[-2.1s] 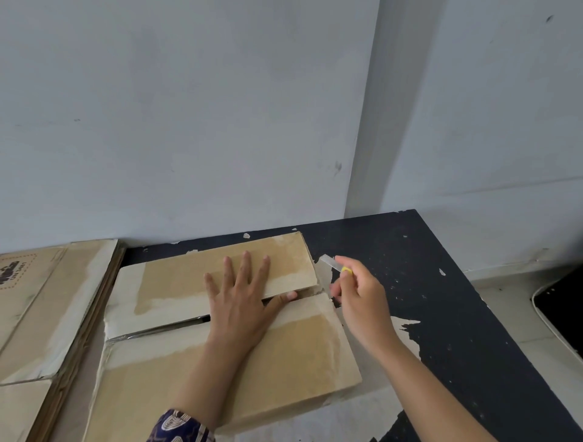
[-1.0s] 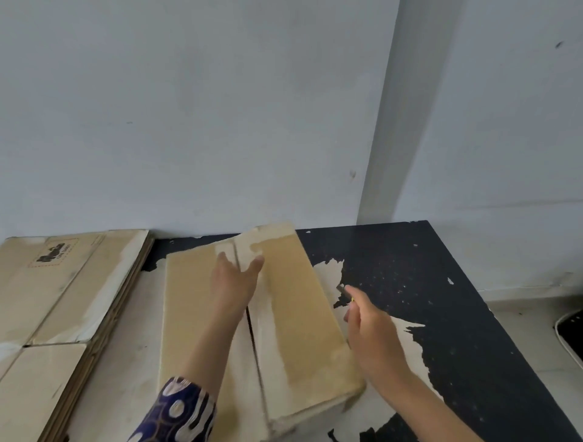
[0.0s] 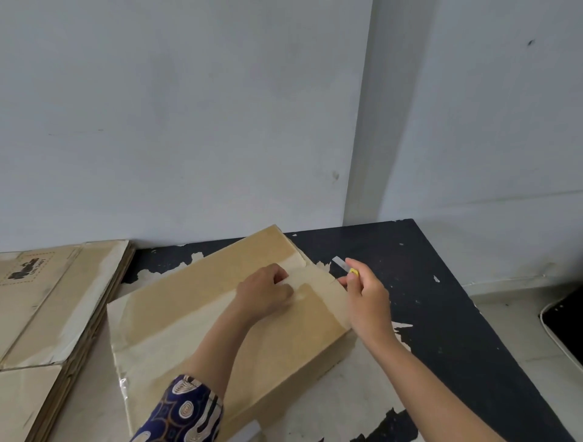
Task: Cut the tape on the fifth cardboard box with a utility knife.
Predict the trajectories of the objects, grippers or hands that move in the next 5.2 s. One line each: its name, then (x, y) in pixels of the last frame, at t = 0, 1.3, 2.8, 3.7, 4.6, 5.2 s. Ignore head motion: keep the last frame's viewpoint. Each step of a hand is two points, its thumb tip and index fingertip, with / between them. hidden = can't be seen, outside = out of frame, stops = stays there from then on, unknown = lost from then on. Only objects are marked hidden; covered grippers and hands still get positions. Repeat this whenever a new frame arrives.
yellow utility knife: (349, 269) (339, 284) (341, 289) (352, 298) (332, 264) (332, 265)
cardboard box with blank white label: (232, 337) (220, 326) (224, 321) (226, 315) stops
left hand: (286, 285)/(289, 278) (301, 282)/(301, 276) (302, 283)/(303, 280) (304, 277)/(306, 274) (293, 272)/(266, 248) (291, 264)/(267, 277)
right hand: (354, 271)/(344, 256) (335, 282)/(322, 276) (336, 284)/(325, 280) (349, 295)/(338, 295) (327, 258)/(318, 254) (327, 258)/(316, 258)

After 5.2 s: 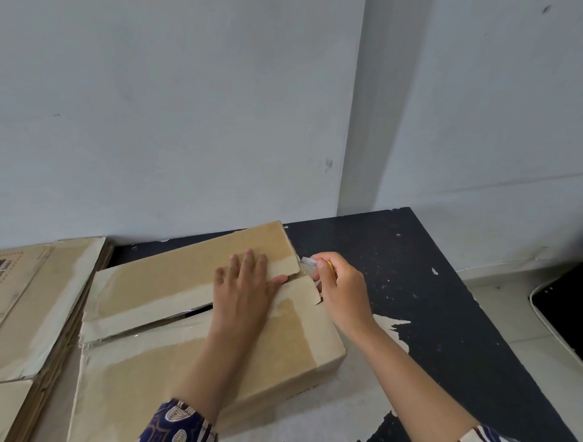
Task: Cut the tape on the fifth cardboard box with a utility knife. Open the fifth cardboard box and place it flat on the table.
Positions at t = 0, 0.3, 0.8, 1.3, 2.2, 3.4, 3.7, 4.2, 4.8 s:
yellow utility knife: (326, 265) (322, 265) (350, 276) (404, 369) hidden hidden hidden hidden hidden
cardboard box with blank white label: (210, 324) (209, 324) (206, 329) (205, 348) (207, 324) (225, 312) (211, 324) (208, 313) (217, 318)
left hand: (281, 265)/(256, 278) (282, 263)/(255, 277) (279, 265)/(263, 273) (296, 330)/(250, 274) (272, 348)/(256, 326) (90, 281)/(77, 290) (142, 334)/(131, 301) (143, 276)/(137, 257) (144, 242)/(116, 220)
right hand: (321, 258)/(309, 258) (319, 259)/(307, 260) (347, 272)/(339, 262) (395, 386)/(396, 366) (261, 292)/(265, 248) (280, 260)/(307, 230) (284, 254)/(306, 235) (242, 267)/(256, 264) (270, 392)/(272, 332)

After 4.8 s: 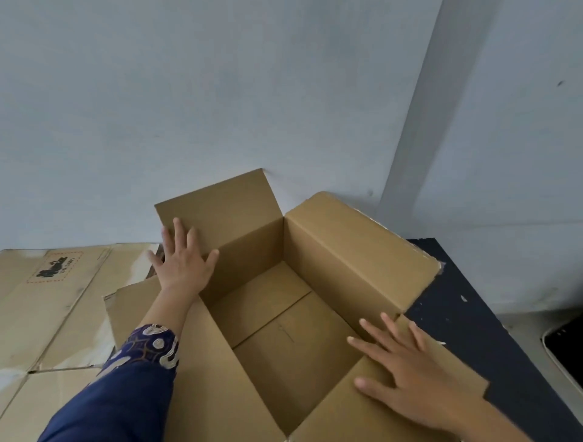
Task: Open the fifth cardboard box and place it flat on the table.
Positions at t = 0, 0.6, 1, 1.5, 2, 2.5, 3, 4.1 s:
cardboard box with blank white label: (287, 319) (285, 332) (293, 336) (300, 345) (324, 313) (326, 314) (339, 334) (327, 317)
left hand: (217, 248)/(193, 227) (182, 323)/(142, 297) (168, 335)/(124, 304) (268, 178)/(235, 131) (244, 255)/(240, 244) (236, 273)/(194, 279) (293, 195)/(295, 211) (269, 343)/(255, 278)
right hand: (351, 382)/(340, 334) (373, 299)/(389, 265) (339, 297)/(346, 272) (321, 231)/(285, 226) (396, 232)/(382, 194) (385, 233)/(386, 207) (325, 232)/(334, 226) (388, 267)/(416, 198)

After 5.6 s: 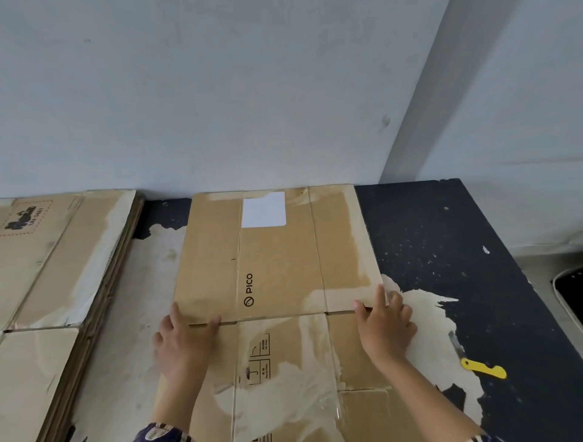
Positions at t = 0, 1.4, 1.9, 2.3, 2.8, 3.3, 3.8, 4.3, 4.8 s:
cardboard box with blank white label: (281, 310) (189, 375) outside outside outside outside outside outside outside
left hand: (218, 315)/(172, 304) (85, 309)/(46, 267) outside outside outside outside outside (155, 346)/(142, 304) (423, 398)/(392, 338)
right hand: (357, 297)/(381, 279) (336, 284)/(353, 234) (104, 308)/(124, 265) (73, 317)/(83, 299) (57, 317)/(92, 286) outside/(42, 311) (33, 339)/(67, 298) (231, 351)/(260, 305) (498, 392)/(503, 345)

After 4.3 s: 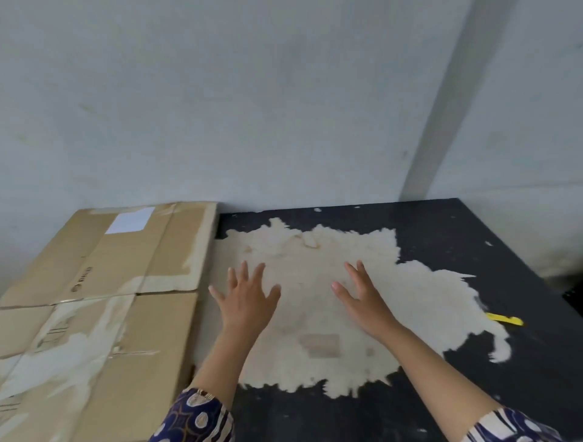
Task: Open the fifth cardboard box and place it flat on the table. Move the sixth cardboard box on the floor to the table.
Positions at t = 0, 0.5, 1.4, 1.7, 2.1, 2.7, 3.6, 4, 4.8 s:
cardboard box marked with red 3: hidden hidden (511, 332) (511, 332) (511, 332) (501, 335) outside outside outside
left hand: (278, 280)/(262, 258) (468, 295)/(440, 267) outside outside/(560, 274) (514, 328)/(491, 317) (495, 338)/(463, 327) outside outside outside/(538, 185)
right hand: (332, 281)/(343, 258) (513, 291)/(511, 271) outside outside (547, 328)/(537, 316) (519, 341)/(516, 322) outside outside outside

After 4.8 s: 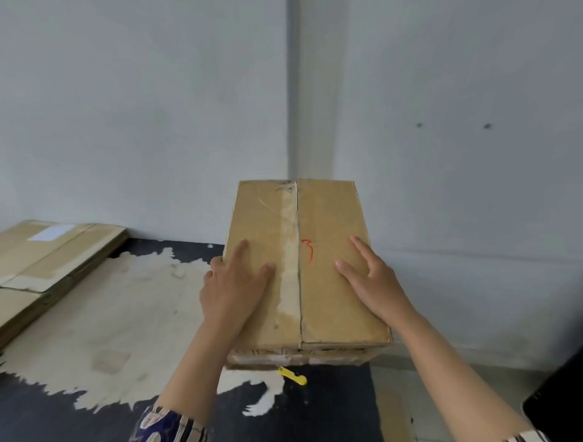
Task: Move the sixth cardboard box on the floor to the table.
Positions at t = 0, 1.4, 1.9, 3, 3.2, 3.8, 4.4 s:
cardboard box marked with red 3: (303, 269) (156, 285) (130, 276) (144, 260) (145, 271) (163, 284) (153, 286)
left hand: (271, 255)/(245, 235) (169, 281)/(153, 259) (111, 253)/(128, 238) (118, 258)/(135, 242) (97, 271)/(112, 249) (119, 280)/(133, 289) (153, 284)/(159, 264)
right hand: (335, 257)/(350, 230) (189, 269)/(222, 258) (171, 260)/(205, 271) (166, 230)/(181, 228) (175, 255)/(208, 259) (180, 276)/(222, 264) (246, 313)/(252, 308)

